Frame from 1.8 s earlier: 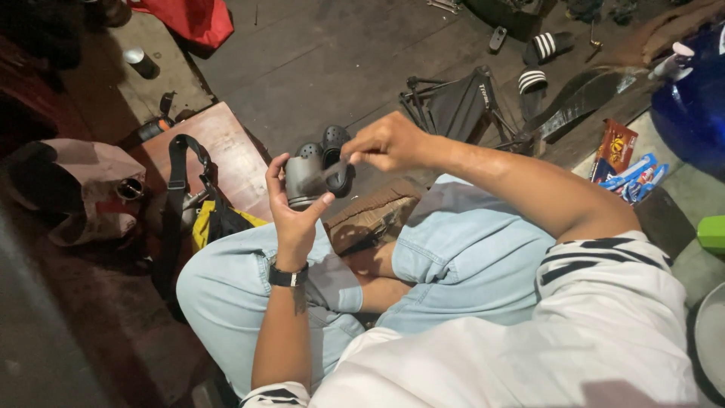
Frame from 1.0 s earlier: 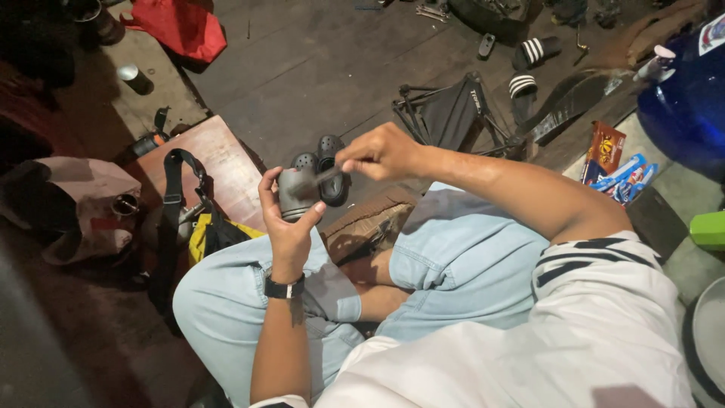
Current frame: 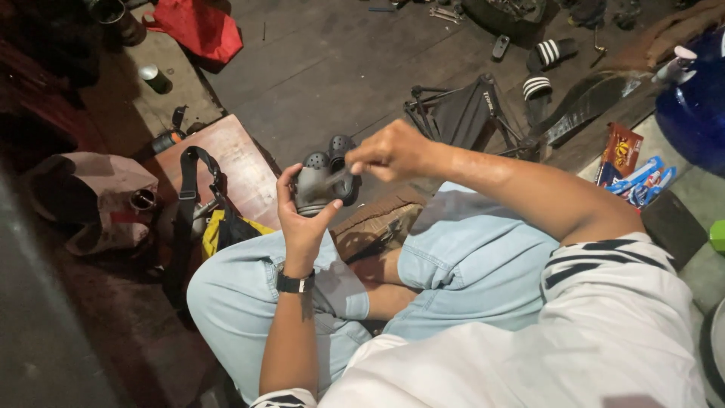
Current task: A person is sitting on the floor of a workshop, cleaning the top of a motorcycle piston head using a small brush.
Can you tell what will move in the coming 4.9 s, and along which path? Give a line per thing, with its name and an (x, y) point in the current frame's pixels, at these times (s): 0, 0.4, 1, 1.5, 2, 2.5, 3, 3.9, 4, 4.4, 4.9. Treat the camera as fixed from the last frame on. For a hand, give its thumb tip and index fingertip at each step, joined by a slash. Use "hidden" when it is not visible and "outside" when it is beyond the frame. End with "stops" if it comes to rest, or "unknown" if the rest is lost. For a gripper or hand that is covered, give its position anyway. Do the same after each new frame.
small thin brush: (333, 177) (328, 161) (325, 163) (328, 193) (328, 171) (325, 159) (321, 185) (321, 183) (320, 165) (318, 194) (320, 164)
right hand: (352, 169)/(343, 167) (355, 155)/(347, 151) (353, 157)/(347, 152) (354, 178)/(348, 178) (356, 166)/(355, 165) (354, 156)/(349, 154) (349, 177)/(341, 176) (348, 176)/(339, 176) (354, 163)/(347, 160) (350, 186)/(344, 184) (352, 162)/(346, 161)

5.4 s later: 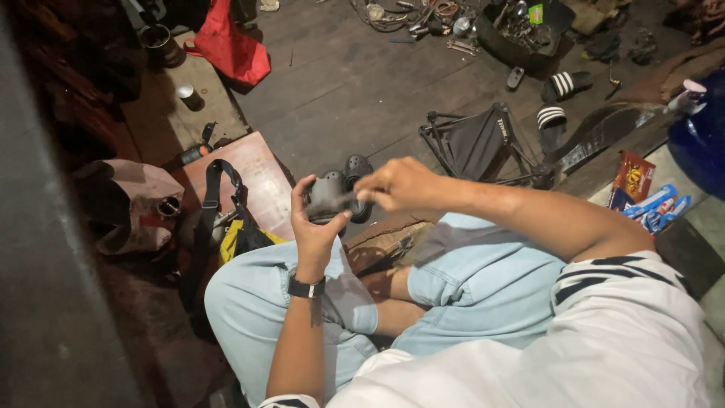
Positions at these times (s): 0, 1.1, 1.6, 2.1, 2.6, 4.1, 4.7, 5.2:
small thin brush: (334, 202) (340, 179) (338, 185) (347, 200) (339, 203) (333, 203) (337, 202) (342, 174)
left hand: (353, 212)/(312, 176) (354, 213)/(313, 177) (353, 214)/(311, 178) (355, 216)/(312, 179) (353, 218)/(308, 181) (342, 211)/(300, 179) stops
right hand: (364, 194)/(358, 192) (371, 180)/(366, 176) (366, 184)/(361, 183) (379, 200)/(374, 198) (371, 205)/(366, 198) (367, 203)/(361, 205) (368, 203)/(365, 208) (372, 182)/(368, 184)

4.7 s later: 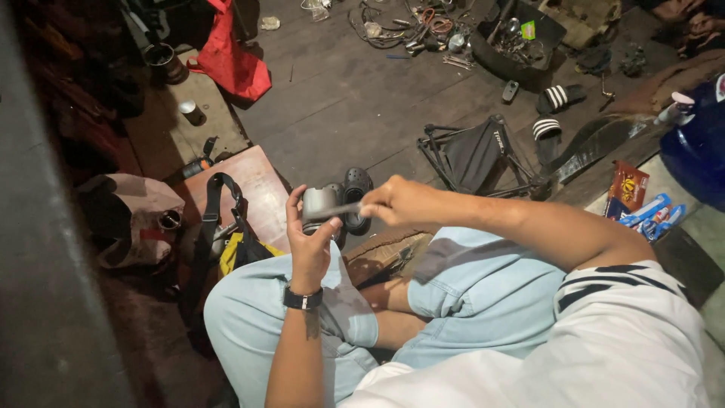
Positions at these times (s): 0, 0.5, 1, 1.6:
small thin brush: (336, 211) (342, 183) (334, 211) (332, 210)
right hand: (367, 211)/(365, 216) (372, 191)/(367, 192) (362, 214)/(359, 216) (368, 215)/(357, 215)

